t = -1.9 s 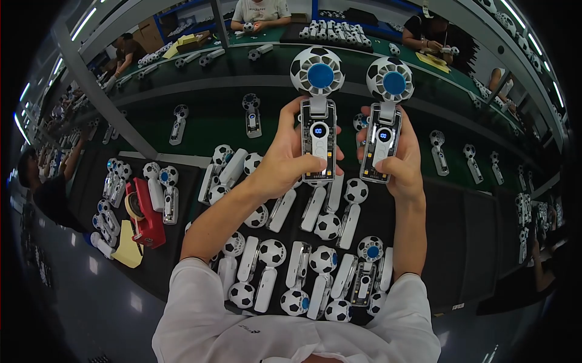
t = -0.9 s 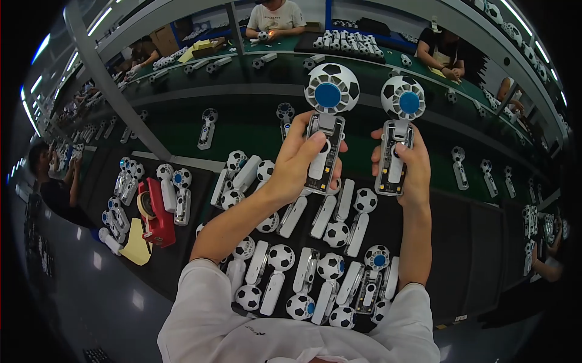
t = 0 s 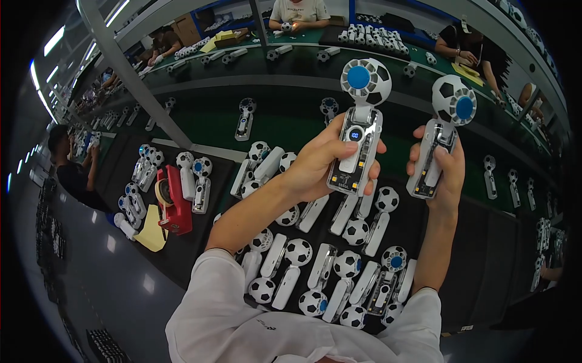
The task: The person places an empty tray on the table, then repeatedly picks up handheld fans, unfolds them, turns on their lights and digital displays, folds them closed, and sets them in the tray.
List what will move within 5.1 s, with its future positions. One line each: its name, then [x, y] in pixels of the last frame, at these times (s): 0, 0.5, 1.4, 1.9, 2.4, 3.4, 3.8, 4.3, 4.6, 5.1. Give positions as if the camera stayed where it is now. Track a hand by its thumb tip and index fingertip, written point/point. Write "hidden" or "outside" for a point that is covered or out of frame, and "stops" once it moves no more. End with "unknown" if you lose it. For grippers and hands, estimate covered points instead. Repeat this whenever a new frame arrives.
soccer-ball handheld fan: [358, 127] [259, 145] [332, 117] [341, 155] stops
soccer-ball handheld fan: [440, 138] [531, 216] [401, 136] [484, 178] stops
soccer-ball handheld fan: [245, 119] [245, 119] [245, 119] [245, 119] [304, 134] [273, 174] [215, 164] [149, 178] [72, 197] [71, 237]
left hand: [356, 149]/[365, 114] [259, 118]/[269, 114] [323, 113]/[308, 103] [294, 123]/[277, 112] [295, 119]/[291, 125] [285, 127]/[281, 103] [277, 140]/[273, 110] [281, 147]/[273, 112] [269, 140]/[249, 123] [56, 245]/[51, 215]
right hand: [439, 152]/[434, 122] [537, 200]/[539, 193] [393, 136]/[405, 133] [439, 164]/[435, 168] outside outside [354, 266]/[364, 242] [375, 228]/[372, 216] [373, 226]/[374, 217] [369, 226]/[373, 212]

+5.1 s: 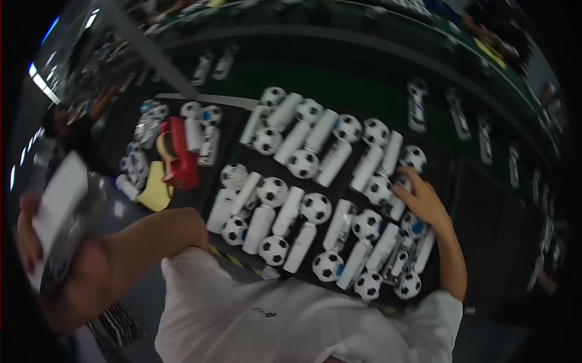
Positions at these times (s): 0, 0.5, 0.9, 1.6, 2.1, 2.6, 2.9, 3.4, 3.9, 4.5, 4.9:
soccer-ball handheld fan: [62, 222] [375, 62] [393, 84] stops
soccer-ball handheld fan: [405, 180] [417, 177] [429, 173] [483, 193] [475, 96] [459, 93] [459, 98] [454, 98] [459, 103] stops
soccer-ball handheld fan: [385, 169] [385, 169] [385, 169] [439, 144] [397, 63] [400, 74] [400, 80] [398, 78] [396, 81] [394, 82] [391, 82]
right hand: [397, 191]/[401, 174] [413, 190]/[414, 167] [434, 185]/[444, 154] [493, 205]/[482, 186] [480, 130]/[474, 82] [460, 128]/[462, 74] [454, 130]/[465, 79] [450, 132]/[463, 82] [452, 141]/[467, 85] [449, 151]/[468, 86] [456, 137]/[467, 87]

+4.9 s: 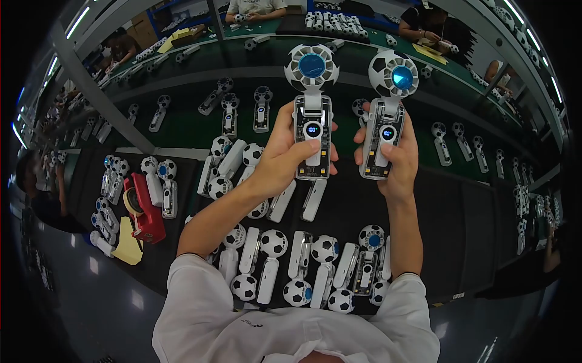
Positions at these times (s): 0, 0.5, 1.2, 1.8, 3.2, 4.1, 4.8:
soccer-ball handheld fan: [386, 115] [360, 112] [343, 109] [444, 180] [493, 170] [390, 129] [434, 147]
soccer-ball handheld fan: [313, 113] [301, 112] [292, 110] [245, 178] [100, 170] [280, 109] [336, 126]
soccer-ball handheld fan: [230, 113] [230, 113] [230, 113] [230, 113] [230, 113] [230, 113] [372, 129]
soccer-ball handheld fan: [262, 109] [262, 109] [262, 109] [262, 109] [262, 109] [262, 109] [409, 137]
left hand: [317, 143]/[313, 104] [316, 142]/[311, 105] [312, 136]/[305, 103] [262, 147]/[301, 148] [113, 142]/[124, 129] [277, 105]/[258, 93] [349, 134]/[334, 107]
right hand: [384, 145]/[389, 96] [380, 142]/[384, 96] [372, 140]/[376, 97] [416, 145]/[406, 138] [502, 148]/[497, 143] [369, 123]/[385, 112] [379, 132]/[397, 114]

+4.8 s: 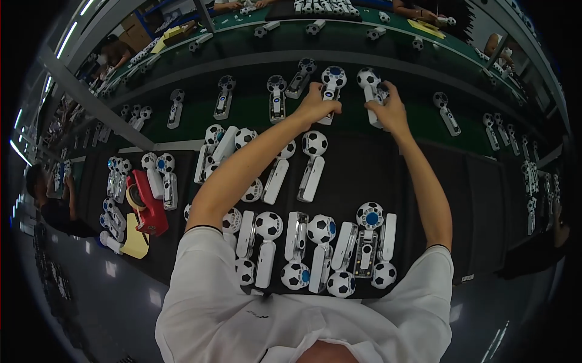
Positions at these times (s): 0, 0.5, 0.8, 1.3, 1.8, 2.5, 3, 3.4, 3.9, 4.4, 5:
soccer-ball handheld fan: [331, 93] [331, 91] [308, 94] [235, 113] [163, 179] [221, 148] [288, 108] [297, 109] [301, 112] [279, 113] [107, 211]
soccer-ball handheld fan: [371, 95] [420, 102] [413, 98] [335, 74] [346, 83] [358, 151] [369, 115] [370, 114] [368, 116] [405, 122] [509, 185]
soccer-ball handheld fan: [300, 78] [300, 78] [300, 78] [300, 78] [347, 87] [350, 175] stops
left hand: [337, 110]/[321, 86] [329, 109]/[322, 78] [308, 119]/[301, 77] [249, 123]/[242, 102] [166, 194]/[162, 171] [230, 177]/[220, 134] [306, 142]/[292, 90] [310, 146]/[296, 95] [311, 147]/[300, 99] [308, 148]/[279, 102] [72, 220]/[88, 202]
right hand: [368, 105]/[387, 87] [415, 111]/[409, 92] [409, 120]/[403, 89] [333, 82]/[334, 76] [351, 96]/[349, 84] [358, 174]/[355, 146] [378, 148]/[369, 101] [373, 149]/[369, 102] [371, 148]/[365, 104] [403, 135]/[402, 102] [543, 170]/[542, 151]

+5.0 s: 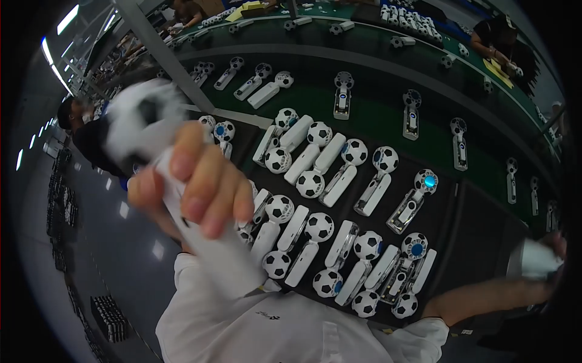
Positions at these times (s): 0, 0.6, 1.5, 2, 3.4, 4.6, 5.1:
soccer-ball handheld fan: [186, 186] [326, 75] [369, 100] stops
soccer-ball handheld fan: [537, 261] [457, 117] [505, 167] stops
soccer-ball handheld fan: [411, 113] [411, 113] [446, 129] [513, 148] hidden [529, 147] [524, 146]
soccer-ball fan with grey center: [343, 95] [343, 95] [378, 99] [418, 107] [430, 103] [415, 102] [417, 106]
left hand: [128, 187]/[164, 170] [347, 70]/[342, 71] [388, 113]/[372, 97] [417, 105]/[418, 111] [416, 156]/[402, 73] [407, 137]/[395, 77] [412, 143]/[399, 80]

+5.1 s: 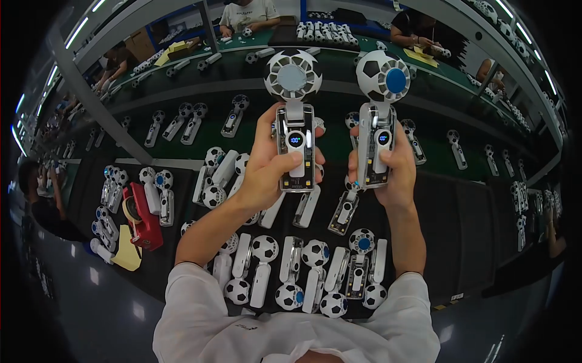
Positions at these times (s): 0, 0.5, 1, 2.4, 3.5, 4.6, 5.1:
soccer-ball handheld fan: [379, 120] [379, 121] [496, 199] [362, 102] [406, 139] stops
soccer-ball fan with grey center: [295, 121] [296, 125] [183, 200] [308, 112] [334, 120] [353, 124] [362, 108]
soccer-ball handheld fan: [208, 124] [208, 124] [208, 124] [208, 124] [362, 128] [303, 162] [275, 137]
soccer-ball handheld fan: [226, 130] [226, 130] [226, 130] [226, 130] [393, 184] [369, 200] [369, 200]
left hand: [300, 154]/[284, 101] [294, 150]/[294, 106] [181, 151]/[172, 142] [317, 113]/[299, 91] [359, 137]/[351, 134] [313, 188]/[298, 158] [287, 154]/[270, 124]
right hand: [386, 148]/[372, 115] [387, 149]/[370, 115] [513, 182]/[511, 170] [346, 96]/[360, 93] [397, 194]/[387, 185] [346, 129]/[349, 128] [362, 113]/[354, 110]

